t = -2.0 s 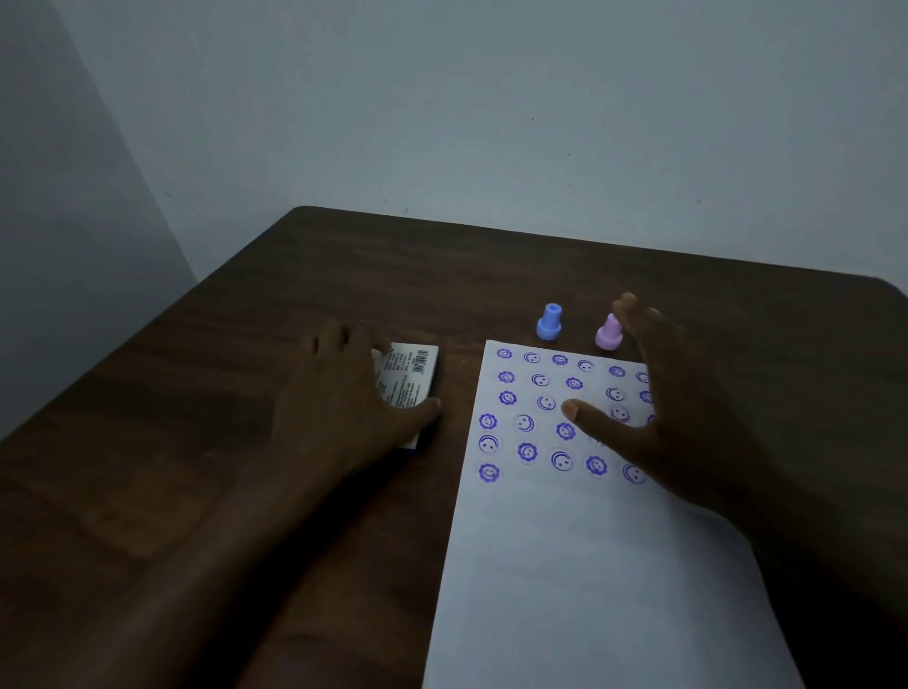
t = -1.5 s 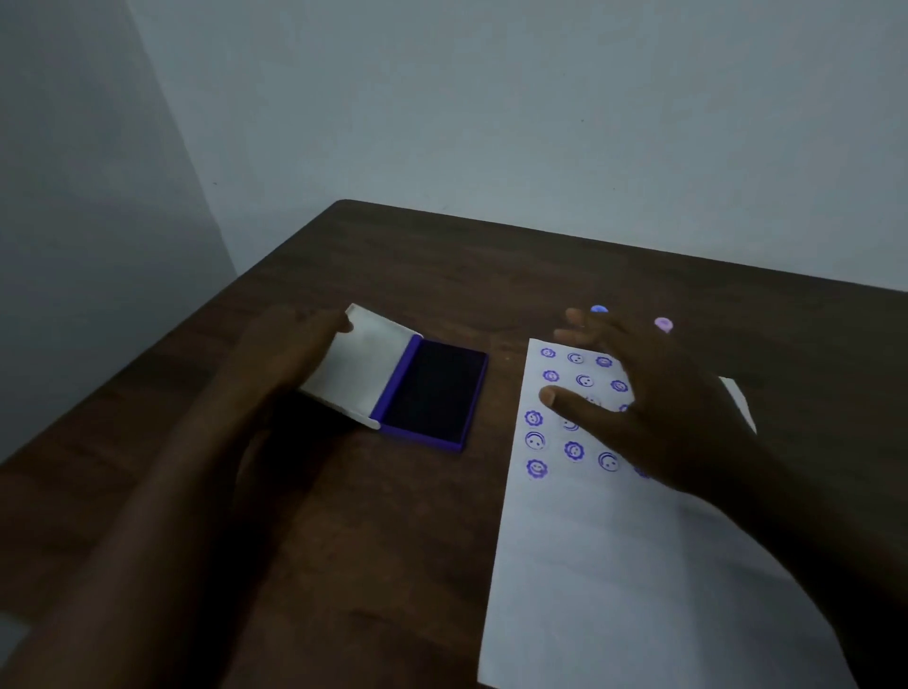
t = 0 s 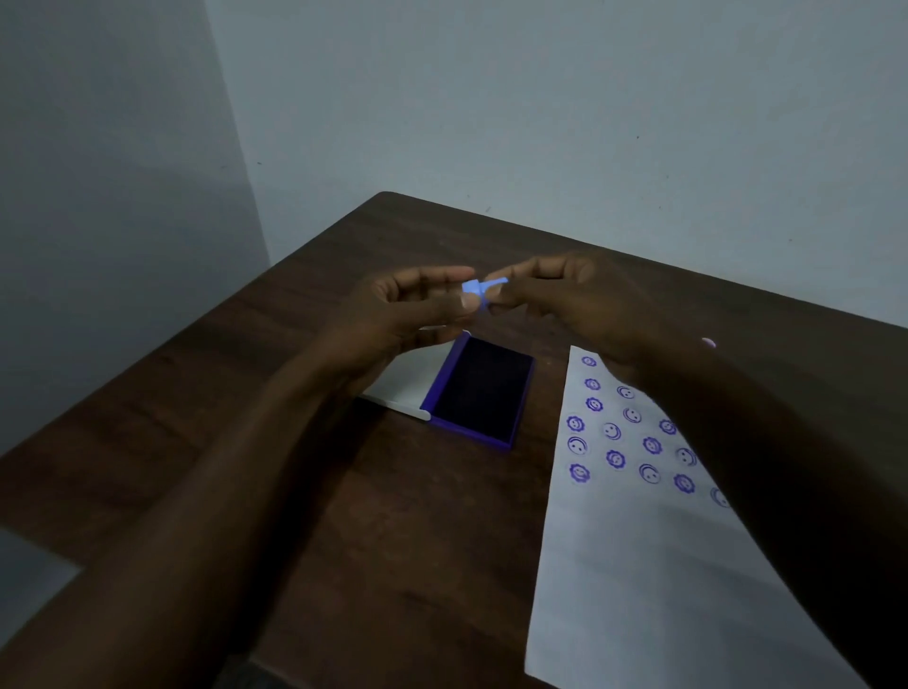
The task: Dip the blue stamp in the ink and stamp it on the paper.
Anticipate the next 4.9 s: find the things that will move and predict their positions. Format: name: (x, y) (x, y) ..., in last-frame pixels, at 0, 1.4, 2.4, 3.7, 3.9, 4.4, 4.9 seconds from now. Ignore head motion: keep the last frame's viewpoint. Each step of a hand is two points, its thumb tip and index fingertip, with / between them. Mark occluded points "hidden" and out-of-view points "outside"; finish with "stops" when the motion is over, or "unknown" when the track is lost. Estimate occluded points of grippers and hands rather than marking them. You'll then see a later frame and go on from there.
blue stamp: (488, 290) (484, 372) (583, 342) (626, 474) stops
blue stamp cap: (468, 291) (422, 268) (438, 278) (489, 319) (490, 318) (494, 324) (500, 328)
left hand: (467, 305)/(476, 275) (418, 248)/(443, 261) (437, 256)/(459, 268) (478, 300)/(508, 299) (479, 301)/(509, 301) (484, 304)/(514, 305) (490, 307)/(520, 307)
right hand: (498, 290)/(486, 287) (477, 373)/(496, 379) (578, 346)/(573, 324) (626, 483)/(625, 449) (624, 480)/(622, 452) stops

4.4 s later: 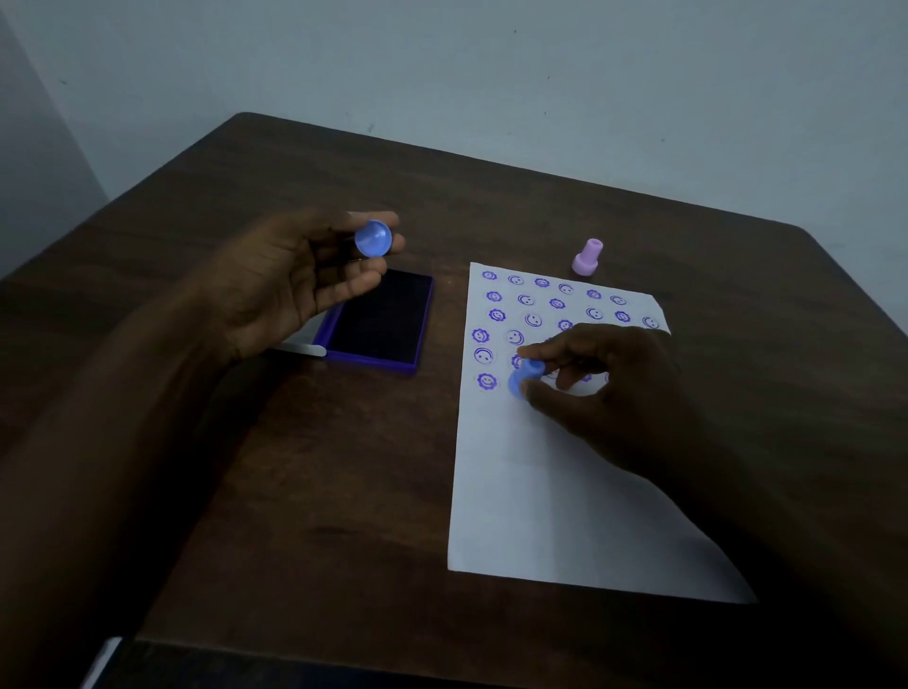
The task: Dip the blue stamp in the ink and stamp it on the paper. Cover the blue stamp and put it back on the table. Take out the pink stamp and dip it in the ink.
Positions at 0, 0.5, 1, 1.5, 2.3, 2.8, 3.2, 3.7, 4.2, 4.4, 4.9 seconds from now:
blue stamp: (525, 375) (524, 376) (524, 378) (610, 272) (468, 276) (487, 294) (532, 219) (516, 238) stops
blue stamp cap: (373, 239) (379, 241) (380, 243) (393, 247) (443, 275) (464, 293) (522, 236) (510, 256) stops
pink stamp: (587, 256) (587, 256) (587, 256) (587, 256) (587, 256) (587, 256) (587, 256) (587, 256) (587, 256) (592, 252) (547, 195)
pink stamp cap: (583, 270) (583, 270) (583, 270) (583, 270) (583, 270) (583, 270) (583, 270) (583, 270) (583, 270) (584, 267) (534, 202)
left hand: (360, 218)/(394, 218) (367, 221)/(402, 219) (367, 222)/(402, 221) (379, 231)/(412, 223) (429, 299)/(459, 260) (455, 306)/(476, 269) (411, 243)/(427, 236) (400, 228)/(416, 216) (397, 226)/(416, 217) (399, 225)/(416, 214) (406, 231)/(420, 214)
right hand: (522, 380)/(520, 354) (521, 380)/(517, 360) (522, 386)/(517, 362) (623, 274)/(615, 249) (481, 290)/(491, 253) (493, 311)/(497, 275) (529, 223)/(529, 209) (505, 247)/(515, 239) (566, 202)/(571, 203) (589, 242)/(594, 238) (560, 189)/(546, 197)

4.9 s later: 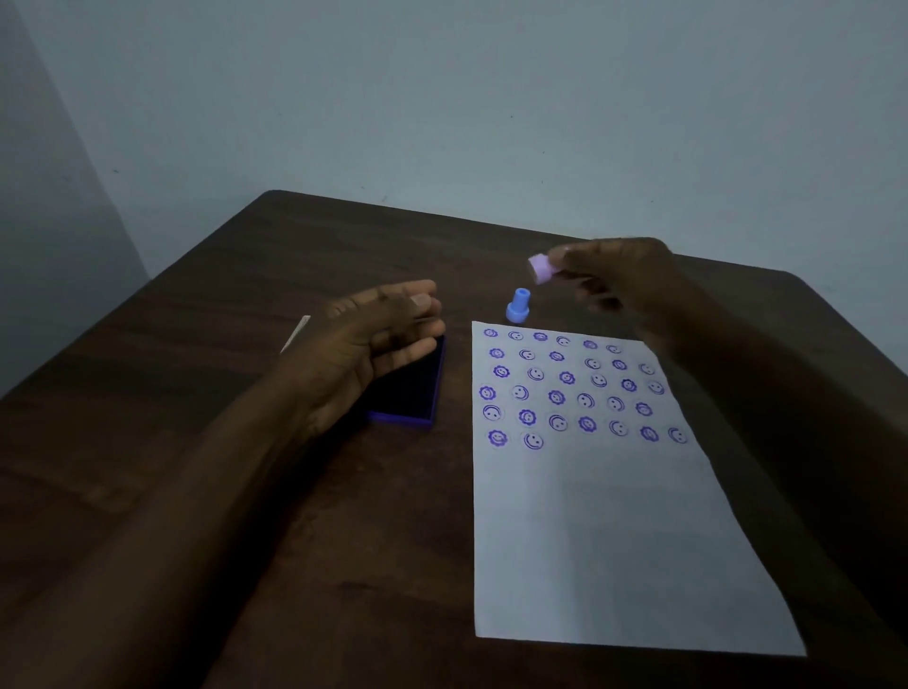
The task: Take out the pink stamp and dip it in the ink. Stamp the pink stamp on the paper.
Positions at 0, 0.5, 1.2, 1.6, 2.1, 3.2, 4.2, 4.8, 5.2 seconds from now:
pink stamp: (548, 266) (465, 320) (426, 341) (381, 372) (379, 376) (379, 375) (593, 452) (586, 452) (580, 451)
pink stamp cap: (536, 269) (452, 320) (335, 256) (317, 256) (325, 263) (312, 257) (375, 276) (379, 275) (384, 278)
left hand: (423, 300)/(435, 284) (452, 343)/(453, 301) (328, 252)/(349, 240) (313, 254)/(337, 240) (321, 264)/(348, 249) (310, 256)/(337, 239) (354, 271)/(384, 254) (362, 270)/(390, 254) (366, 274)/(391, 256)
right hand: (559, 257)/(547, 263) (486, 318)/(471, 312) (435, 336)/(435, 310) (395, 364)/(393, 347) (394, 372)/(386, 353) (394, 368)/(387, 348) (575, 440)/(578, 414) (566, 443)/(564, 412) (568, 445)/(565, 413)

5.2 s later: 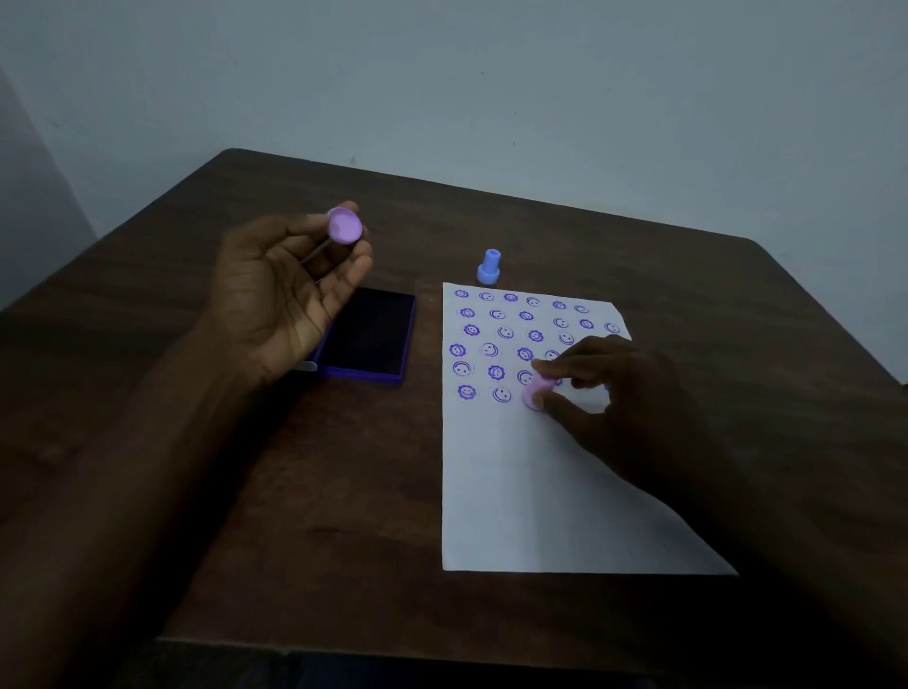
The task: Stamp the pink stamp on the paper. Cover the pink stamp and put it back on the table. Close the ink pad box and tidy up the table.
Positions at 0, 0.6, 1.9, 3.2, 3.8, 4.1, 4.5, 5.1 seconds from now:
pink stamp: (538, 389) (538, 393) (496, 265) (476, 214) (539, 262) (543, 270) stops
pink stamp cap: (345, 226) (355, 236) (404, 264) (454, 215) (533, 274) (538, 283) stops
left hand: (328, 225)/(354, 208) (334, 232)/(366, 216) (400, 278)/(415, 242) (390, 240)/(408, 212) (319, 213)/(342, 201) (324, 216)/(348, 207) stops
right hand: (533, 397)/(530, 367) (530, 397)/(533, 375) (505, 277)/(509, 253) (489, 226)/(497, 201) (538, 264)/(540, 254) (541, 275)/(541, 269) (542, 279)/(539, 279) (538, 276)/(540, 262)

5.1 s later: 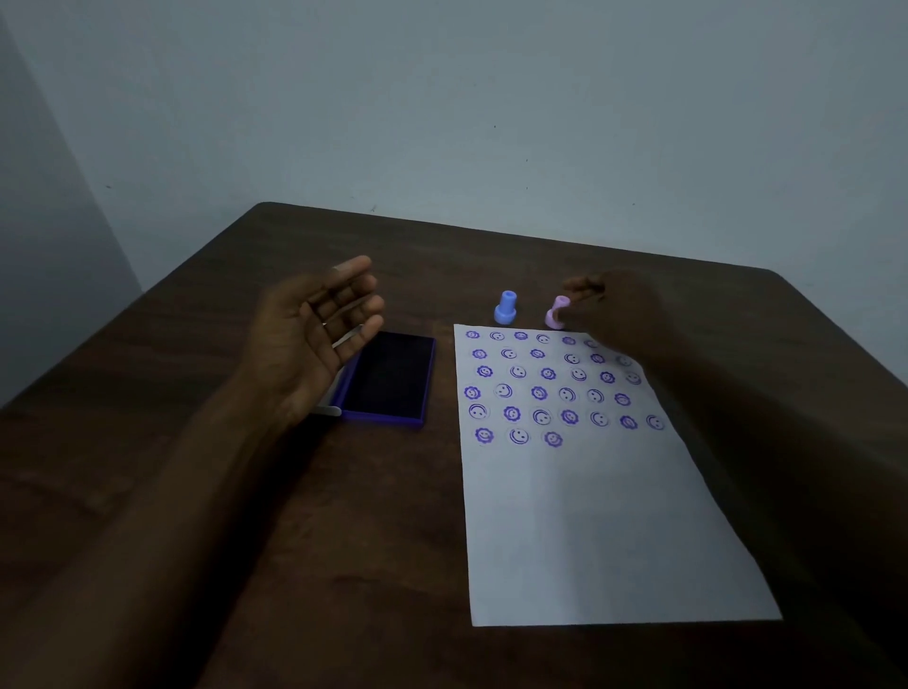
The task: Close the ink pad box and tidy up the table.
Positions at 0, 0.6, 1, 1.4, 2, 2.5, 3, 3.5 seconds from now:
purple ink pad box with white hinged lid: (360, 376) (360, 376) (360, 376) (356, 364) (399, 371) stops
left hand: (348, 269)/(372, 259) (334, 272)/(311, 283) (285, 243)/(297, 288) (316, 296)/(311, 245) (439, 372)/(363, 286) (441, 362)/(385, 288) (462, 359)/(417, 287) (477, 332)/(422, 268)
right hand: (555, 314)/(557, 300) (404, 420)/(420, 299) (400, 419)/(420, 306) (402, 418)/(419, 303) (415, 423)/(465, 270) (447, 413)/(475, 287) (496, 358)/(549, 279) (508, 340)/(540, 256)

